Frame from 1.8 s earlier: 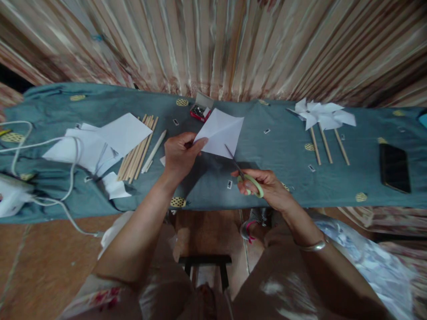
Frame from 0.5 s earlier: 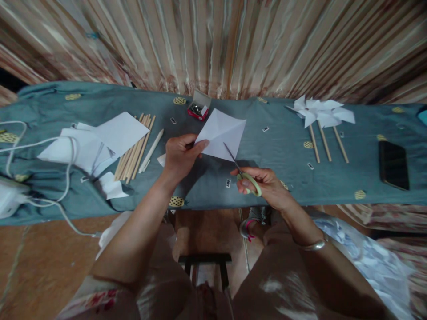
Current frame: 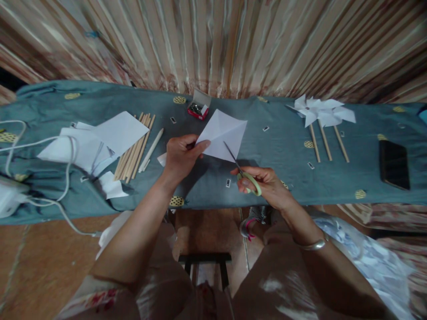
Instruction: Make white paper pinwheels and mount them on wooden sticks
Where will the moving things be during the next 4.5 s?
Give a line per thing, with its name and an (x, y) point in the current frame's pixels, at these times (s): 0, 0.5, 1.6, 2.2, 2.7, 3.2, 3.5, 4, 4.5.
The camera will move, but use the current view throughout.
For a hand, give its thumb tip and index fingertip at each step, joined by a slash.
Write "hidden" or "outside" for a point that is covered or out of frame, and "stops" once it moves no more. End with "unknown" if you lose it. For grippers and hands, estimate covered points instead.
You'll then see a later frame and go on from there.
white paper square: (222, 135) (222, 136) (224, 139) (220, 136) (228, 148) (235, 168) (235, 156) (222, 147) (217, 142)
green-handled scissors: (240, 171) (240, 171) (240, 172) (240, 187) (293, 147) (265, 151) (265, 148) (252, 143) (249, 146)
left hand: (208, 142)/(204, 153) (208, 143)/(205, 152) (209, 144)/(204, 154) (205, 139)/(198, 152) (214, 149)/(208, 158) (226, 165)/(214, 172) (225, 147)/(222, 142) (236, 161)/(228, 155) (224, 151)/(216, 148)
right hand: (238, 181)/(231, 176) (239, 181)/(232, 176) (236, 182)/(231, 178) (241, 204)/(232, 196) (277, 163)/(275, 150) (250, 168)/(255, 153) (247, 162)/(254, 150) (234, 154)/(241, 145) (232, 154)/(236, 149)

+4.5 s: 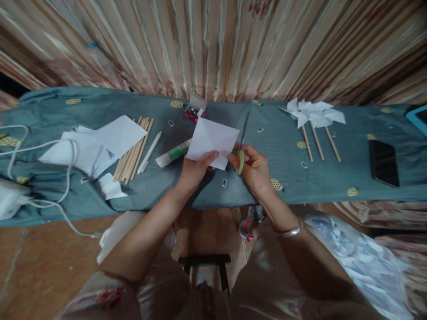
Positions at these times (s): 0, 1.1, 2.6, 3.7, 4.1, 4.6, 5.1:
white paper square: (212, 143) (205, 136) (204, 136) (211, 140) stops
green-handled scissors: (242, 147) (228, 178) (228, 177) stops
left hand: (219, 152)/(212, 150) (211, 145)/(206, 144) (211, 146)/(207, 144) (216, 155)/(211, 150) stops
right hand: (226, 155)/(231, 150) (223, 192)/(223, 187) (222, 190)/(222, 186) (221, 190)/(222, 183) stops

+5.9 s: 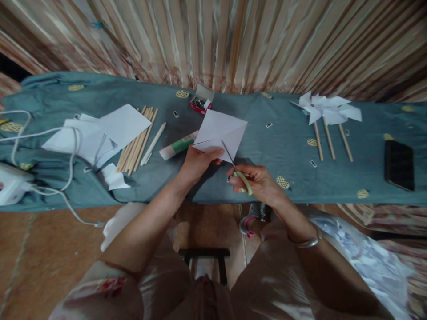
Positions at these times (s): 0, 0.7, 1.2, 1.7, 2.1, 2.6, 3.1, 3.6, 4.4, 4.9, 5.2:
white paper square: (220, 135) (220, 135) (214, 126) (231, 142) (240, 150) (236, 140) (226, 138) (213, 124) (214, 126) stops
green-handled scissors: (236, 170) (236, 170) (243, 176) (281, 140) (281, 136) (270, 138) (258, 141) (239, 169) (238, 173) stops
left hand: (226, 151)/(219, 147) (225, 151)/(219, 147) (219, 145)/(215, 143) (225, 153)/(223, 151) (229, 161)/(229, 161) (225, 146)/(224, 149) (225, 138)/(221, 140) (206, 127)/(207, 128) (204, 130)/(211, 127) (206, 132)/(212, 129) (206, 131)/(212, 131)
right hand: (227, 183)/(229, 177) (226, 185)/(228, 179) (237, 191)/(238, 185) (271, 143)/(265, 144) (259, 145)/(264, 140) (248, 148)/(256, 143) (238, 145)/(244, 145) (234, 173)/(227, 177) (231, 181)/(229, 184) stops

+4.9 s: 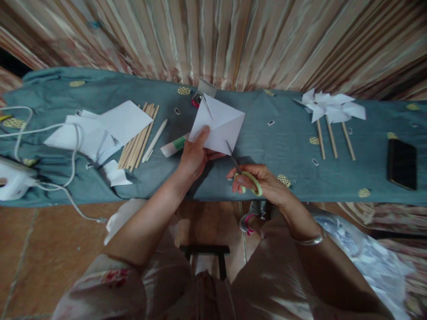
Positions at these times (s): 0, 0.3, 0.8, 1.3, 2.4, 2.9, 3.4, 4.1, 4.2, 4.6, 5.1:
left hand: (207, 129)/(213, 126) (207, 128)/(213, 128) (207, 130)/(214, 127) (207, 129)/(213, 127) (212, 134)/(217, 132) (213, 133)/(217, 131) (215, 132)/(218, 133) (214, 132)/(218, 131) (213, 132)/(218, 131) (214, 132)/(217, 133) (207, 127)/(211, 126)
right hand: (232, 177)/(230, 181) (232, 178)/(230, 182) (231, 179)/(230, 182) (230, 179)/(231, 181) (228, 180)/(231, 181) (228, 178)/(231, 180) (229, 177)/(230, 180) (228, 178)/(231, 179) (228, 179)/(231, 178) (226, 181)/(231, 179) (236, 184)/(240, 183)

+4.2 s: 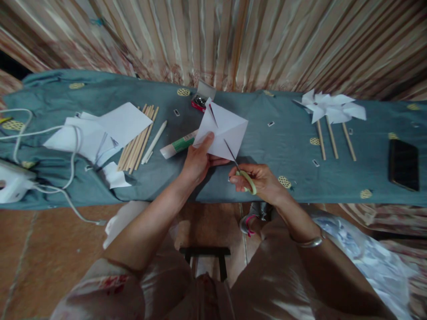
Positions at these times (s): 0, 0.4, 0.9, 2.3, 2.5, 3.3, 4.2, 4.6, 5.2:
white paper square: (221, 131) (221, 131) (214, 127) (235, 135) (233, 132) (210, 118) (221, 128) stops
green-handled scissors: (238, 168) (238, 168) (244, 171) (267, 142) (259, 143) (238, 166) (236, 171) stops
left hand: (213, 134)/(217, 133) (213, 134)/(217, 134) (207, 129)/(211, 128) (223, 131)/(231, 136) (241, 152)/(232, 152) (213, 131)/(209, 130) (222, 140)/(220, 137) stops
right hand: (228, 181)/(231, 180) (226, 183)/(231, 181) (237, 186)/(240, 185) (246, 147)/(251, 149) (240, 148)/(244, 149) (231, 170)/(227, 177) (225, 175)/(227, 181) (228, 175)/(229, 182) (225, 177)/(228, 181)

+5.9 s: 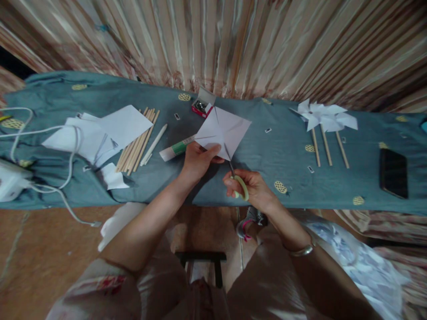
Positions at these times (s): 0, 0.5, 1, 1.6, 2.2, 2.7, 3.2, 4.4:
white paper square: (222, 132) (224, 134) (225, 136) (224, 136) (231, 146) (230, 159) (230, 163) (228, 160)
green-handled scissors: (234, 172) (234, 172) (234, 171) (235, 171) (243, 187) (275, 169) stops
left hand: (222, 146)/(220, 143) (223, 148)/(221, 145) (225, 150)/(222, 147) (224, 149)/(221, 146) (228, 152)/(224, 146) (229, 165)/(224, 157) (221, 176)/(229, 165) (221, 176)/(231, 168)
right hand: (223, 180)/(227, 186) (224, 179)/(227, 184) (222, 178)/(227, 183) (220, 181)/(227, 184) (229, 201)/(232, 196) (273, 180)/(276, 170) (260, 163)/(257, 158) (237, 175)/(226, 176)

